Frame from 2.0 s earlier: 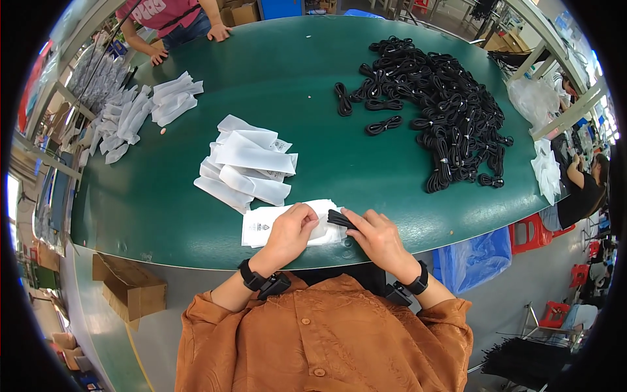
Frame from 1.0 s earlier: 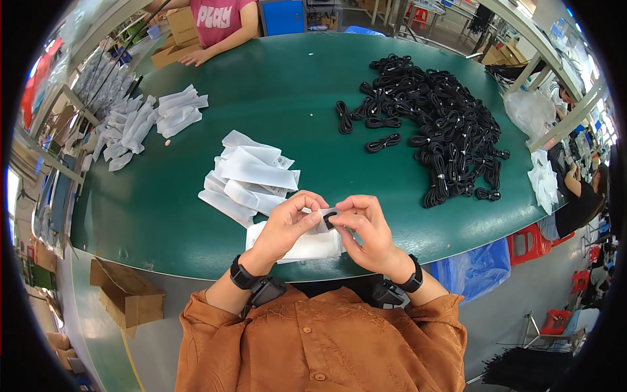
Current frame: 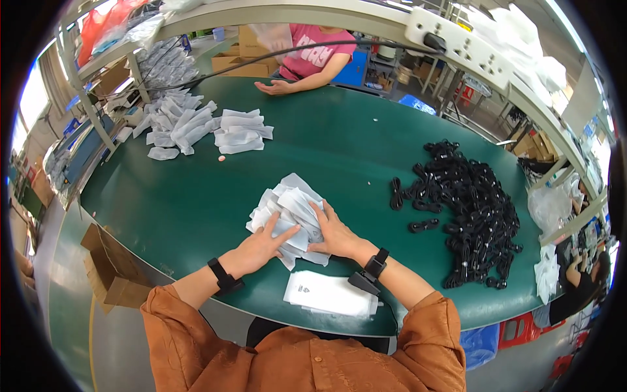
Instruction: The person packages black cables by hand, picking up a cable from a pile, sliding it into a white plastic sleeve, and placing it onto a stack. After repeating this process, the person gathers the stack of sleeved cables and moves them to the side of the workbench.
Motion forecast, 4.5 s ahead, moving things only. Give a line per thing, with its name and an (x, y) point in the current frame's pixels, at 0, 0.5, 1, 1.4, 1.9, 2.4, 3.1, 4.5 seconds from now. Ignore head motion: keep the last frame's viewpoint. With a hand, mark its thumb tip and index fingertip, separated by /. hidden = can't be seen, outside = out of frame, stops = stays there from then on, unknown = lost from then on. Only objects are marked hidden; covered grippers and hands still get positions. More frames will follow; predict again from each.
stack of white sleeved cables: (290, 220) (255, 165) (258, 136) (263, 131) stops
coiled black cable: hidden hidden hidden hidden (405, 263) (394, 267) (362, 299) hidden
white plastic sleeve: hidden hidden hidden hidden (316, 286) (313, 283) (323, 269) (301, 207)
coiled black cable: hidden hidden hidden hidden (391, 251) (391, 251) (391, 251) (369, 302)
left hand: (278, 255)/(300, 228) (257, 202)/(260, 170) (248, 166)/(249, 134) (283, 263)/(293, 238) (345, 304)/(347, 293) (339, 290)/(337, 287) (342, 289)/(344, 289) (339, 294)/(337, 291)
right hand: (308, 251)/(312, 201) (277, 186)/(278, 150) (405, 187)/(421, 170) (393, 204)/(406, 192) (411, 248)/(417, 234) (403, 281)/(406, 274) (358, 302)/(360, 296) (372, 309)/(374, 293)

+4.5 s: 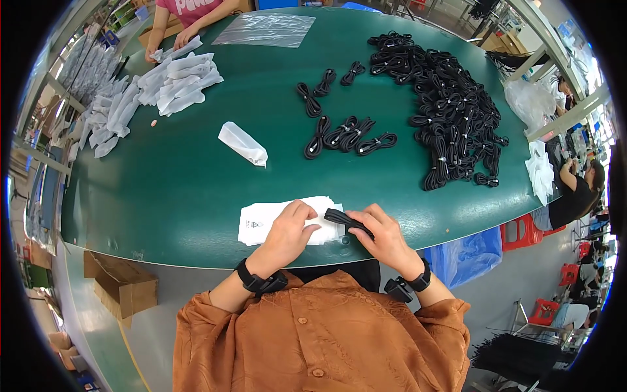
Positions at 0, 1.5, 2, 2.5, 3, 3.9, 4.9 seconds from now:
white plastic sleeve: (286, 221) (241, 169) (231, 169) stops
coiled black cable: (376, 144) (373, 147) (349, 201) (343, 235) (329, 223) (305, 194) hidden
white plastic sleeve: hidden (288, 220) (287, 222) (286, 220) (282, 210) (306, 212) (316, 201)
left hand: (316, 222)/(312, 219) (216, 155)/(211, 146) (319, 225)/(317, 222) (317, 225)/(317, 222) (313, 214)/(311, 211) (296, 179)/(301, 180) (314, 204)/(305, 204)
right hand: (354, 229)/(351, 212) (388, 156)/(381, 137) (364, 205)/(361, 198) (351, 229)/(344, 220) (340, 230)/(328, 219) (319, 207)/(318, 200) (327, 183)/(328, 176)

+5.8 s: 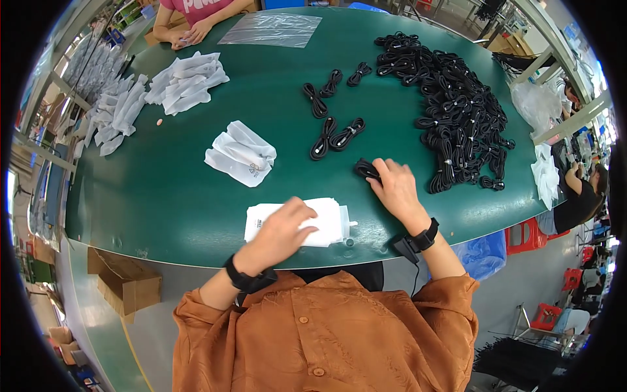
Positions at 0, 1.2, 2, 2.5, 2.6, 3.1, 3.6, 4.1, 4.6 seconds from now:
coiled black cable: (369, 171) (346, 232) (332, 202) hidden hidden hidden hidden hidden hidden
white plastic sleeve: (292, 221) (286, 212) (315, 210) (254, 157) (244, 152) (258, 147) stops
coiled black cable: (347, 133) (347, 133) (347, 133) (342, 135) (340, 135) (348, 183) (338, 232) (322, 208) hidden
white plastic sleeve: hidden hidden hidden (291, 221) (291, 221) (291, 223) (291, 222) (313, 212) (229, 149)
coiled black cable: (322, 138) (322, 138) (322, 138) (322, 138) (322, 138) (322, 138) (322, 138) (322, 138) (339, 140)
left hand: (314, 229)/(315, 216) (320, 225)/(321, 224) (311, 205)/(307, 202) (224, 142)/(232, 140) (208, 146)/(209, 141) (322, 231)/(321, 225) (318, 224)/(316, 221) (307, 202)/(304, 199) (202, 135)/(206, 132)
right hand: (373, 178)/(374, 161) (344, 236)/(340, 219) (340, 214)/(336, 201) (357, 145)/(349, 126) (358, 139)/(349, 122) (357, 191)/(352, 170) (353, 236)/(343, 222) (337, 206)/(330, 191) (336, 151)/(342, 139)

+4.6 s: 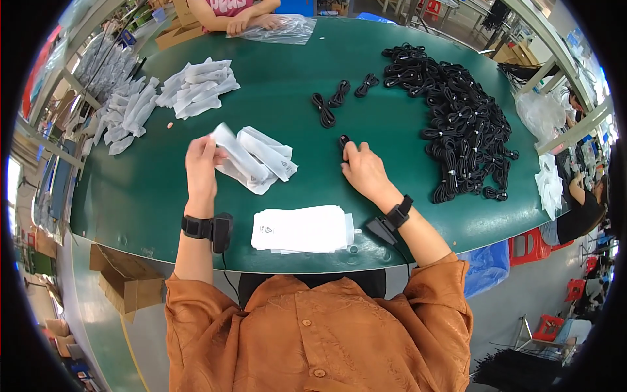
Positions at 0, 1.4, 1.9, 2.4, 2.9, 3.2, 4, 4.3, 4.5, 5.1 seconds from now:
coiled black cable: (346, 150) (345, 241) (305, 178) hidden hidden hidden hidden hidden hidden hidden
white plastic sleeve: (299, 228) (293, 225) (300, 182) (259, 155) stops
bunch of coiled black cables: (451, 171) (451, 171) (451, 171) (429, 172) (388, 166) stops
coiled black cable: hidden hidden hidden hidden (376, 208) (375, 207) (356, 233) (358, 232) (361, 229) (347, 245)
left hand: (213, 139)/(216, 136) (325, 231)/(323, 230) (279, 164)/(288, 167) (306, 223)/(304, 209) (327, 233)/(323, 230) (323, 228)/(320, 225) (318, 226)/(318, 224) (320, 227)/(320, 225) (316, 224)/(315, 222) (324, 229)/(324, 227)
right hand: (343, 161)/(349, 149) (346, 240)/(341, 230) (397, 185)/(406, 169) (426, 169)/(442, 152) (379, 191)/(393, 168) (375, 200)/(383, 186) (377, 231)/(374, 252) (381, 228)/(372, 254) (381, 231)/(373, 251) (354, 253)/(351, 232)

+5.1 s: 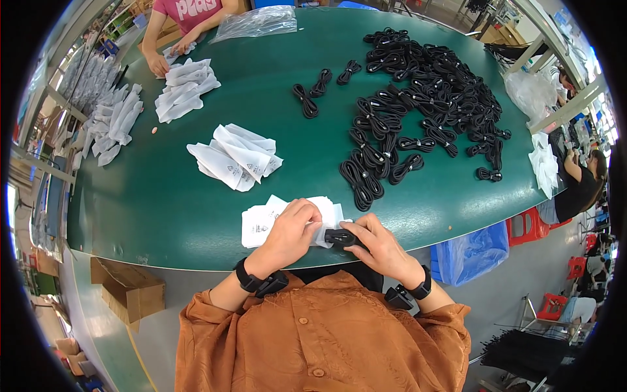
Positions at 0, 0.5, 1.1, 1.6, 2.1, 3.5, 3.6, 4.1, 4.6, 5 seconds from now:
coiled black cable: (342, 237) (330, 200) hidden hidden hidden hidden hidden hidden hidden hidden
white plastic sleeve: (294, 218) (318, 211) (234, 176) (219, 198) stops
coiled black cable: (356, 185) (356, 185) (354, 178) (356, 198) (349, 220) hidden hidden hidden hidden hidden
white plastic sleeve: hidden hidden (290, 222) (288, 224) (288, 223) (234, 163) stops
coiled black cable: hidden hidden hidden (368, 173) (368, 173) (367, 172) (365, 175) (353, 223) (350, 242) (338, 227)
white plastic sleeve: hidden hidden hidden hidden hidden (291, 222) (291, 222) (288, 224) (289, 212) (278, 217)
left hand: (317, 222)/(317, 220) (316, 199)/(312, 201) (245, 181)/(237, 167) (320, 230)/(318, 222) (317, 224)/(313, 219) (275, 194)/(273, 182) (311, 222)/(310, 210) (316, 221)/(313, 219) (320, 232)/(318, 230) (316, 225)/(316, 221)
right hand: (350, 244)/(345, 224) (333, 218)/(330, 204) (363, 196)/(362, 181) (370, 206)/(370, 193) (362, 231)/(364, 219) (375, 194)/(379, 182) (374, 195)/(379, 183) (371, 238)/(369, 228) (365, 244)/(359, 236) (346, 231)/(343, 217)

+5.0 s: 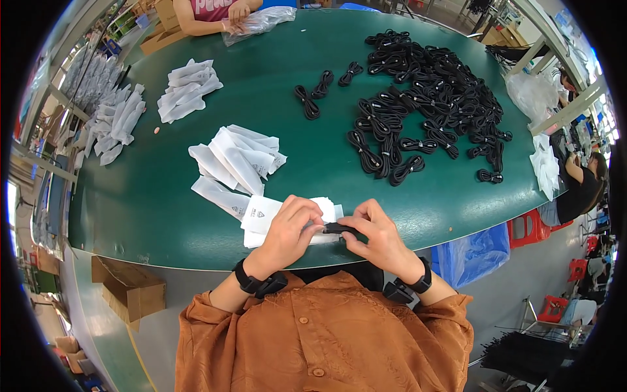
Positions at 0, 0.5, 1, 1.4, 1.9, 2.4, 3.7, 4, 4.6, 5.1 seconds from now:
coiled black cable: (339, 228) (321, 210) hidden hidden hidden hidden hidden hidden hidden hidden
white plastic sleeve: (279, 218) (276, 205) (227, 161) (217, 183) (217, 183) (217, 183) hidden hidden hidden hidden
coiled black cable: (363, 151) (363, 151) (363, 151) (365, 159) (353, 184) (352, 202) (292, 210) hidden hidden hidden
white plastic sleeve: hidden hidden (290, 224) (290, 224) (290, 223) (294, 219) (298, 202) (259, 158) hidden hidden
stack of white sleeved cables: (235, 168) (235, 168) (235, 168) (235, 168) (235, 168) (235, 168) (235, 168) (244, 171) (228, 162) (210, 117)
left hand: (317, 225)/(317, 222) (298, 211)/(294, 210) (192, 151)/(190, 145) (325, 232)/(324, 223) (324, 227)/(321, 224) (321, 216)/(318, 213) (264, 181)/(266, 182) (217, 187)/(205, 170) (246, 193)/(237, 153) (221, 141)/(209, 112)
right hand: (347, 233)/(344, 218) (326, 221)/(323, 206) (366, 170)/(368, 151) (372, 183)/(373, 169) (364, 202)/(369, 182) (372, 211)/(370, 200) (308, 185)/(303, 165) (286, 179)/(281, 132) (264, 169)/(240, 139) (283, 117)/(278, 84)

